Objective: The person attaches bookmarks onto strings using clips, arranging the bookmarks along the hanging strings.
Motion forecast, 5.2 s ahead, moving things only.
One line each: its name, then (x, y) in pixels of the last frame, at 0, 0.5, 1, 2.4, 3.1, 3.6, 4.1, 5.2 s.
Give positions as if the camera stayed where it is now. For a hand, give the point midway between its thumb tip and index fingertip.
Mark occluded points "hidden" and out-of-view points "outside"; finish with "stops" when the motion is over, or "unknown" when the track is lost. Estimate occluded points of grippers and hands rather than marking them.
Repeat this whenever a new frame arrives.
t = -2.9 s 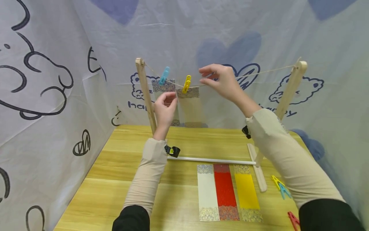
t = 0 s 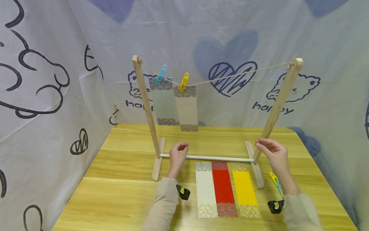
left hand: (187, 144) (193, 152) (195, 159) (201, 171) (201, 171) (201, 171) (200, 172) (198, 167)
right hand: (255, 142) (262, 151) (264, 159) (270, 177) stops

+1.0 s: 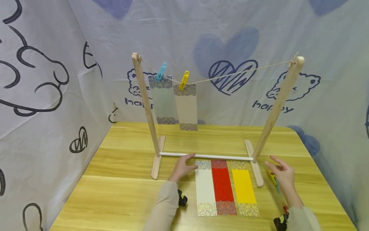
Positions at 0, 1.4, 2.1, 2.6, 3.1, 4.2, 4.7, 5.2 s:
left hand: (195, 157) (201, 169) (201, 169) (201, 170) (199, 170) (198, 165) (196, 159) (196, 159)
right hand: (264, 157) (269, 176) (270, 177) (269, 177) (270, 178) (270, 176) (270, 175) (272, 170)

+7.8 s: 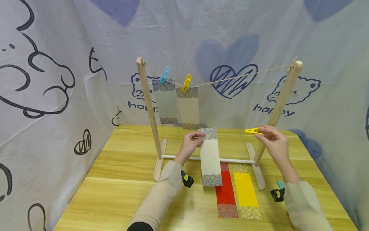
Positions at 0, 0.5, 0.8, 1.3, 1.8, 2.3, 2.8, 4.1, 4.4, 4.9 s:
white bookmark: (210, 157) (211, 149) (211, 145) (211, 139) (210, 133) (209, 126) (209, 122) (208, 117) stops
yellow clip: (254, 132) (250, 119) (246, 111) (238, 102) (228, 89) (220, 81) (217, 77) (213, 88) (212, 89) (212, 91)
left hand: (202, 136) (202, 130) (203, 126) (205, 120) (204, 114) (201, 107) (201, 103) stops
right hand: (253, 132) (248, 120) (246, 112) (237, 103) (228, 91) (221, 84) (217, 78) (215, 86) (215, 88) (213, 89)

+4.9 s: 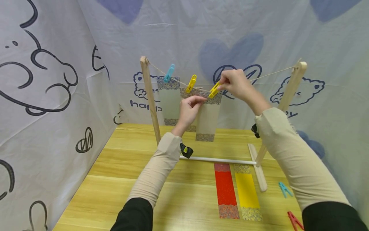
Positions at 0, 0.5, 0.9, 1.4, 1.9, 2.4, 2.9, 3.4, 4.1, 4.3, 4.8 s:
left hand: (203, 101) (202, 101) (203, 103) (200, 105) (200, 108) (202, 114) (203, 119) (204, 126) (206, 140) (206, 143) (209, 150)
right hand: (217, 89) (214, 91) (210, 86) (214, 84) (224, 83) (235, 92) (246, 103) (255, 115) (261, 131) (263, 136) (272, 153)

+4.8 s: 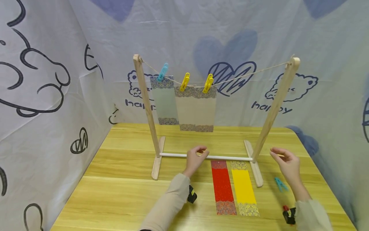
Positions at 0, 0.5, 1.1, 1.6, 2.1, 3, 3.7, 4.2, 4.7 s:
red bookmark: (223, 187) (223, 187) (223, 187) (223, 186) (220, 190) (220, 191) (221, 195) (221, 194) (220, 189)
left hand: (206, 148) (211, 160) (214, 168) (215, 169) (214, 171) (214, 172) (214, 172) (211, 173) (209, 162)
right hand: (268, 150) (271, 162) (273, 173) (272, 178) (271, 180) (269, 180) stops

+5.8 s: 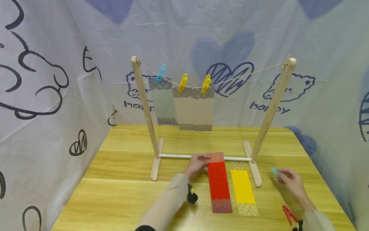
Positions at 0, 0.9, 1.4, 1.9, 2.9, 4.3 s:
red bookmark: (219, 182) (223, 176) (223, 166) (226, 158) (226, 137) (226, 120)
light blue clip: (276, 173) (273, 161) (265, 149) (260, 134) (252, 102) (236, 75)
left hand: (208, 158) (213, 150) (212, 143) (213, 135) (214, 115) (214, 100)
right hand: (271, 168) (269, 157) (263, 148) (258, 131) (251, 100) (234, 72)

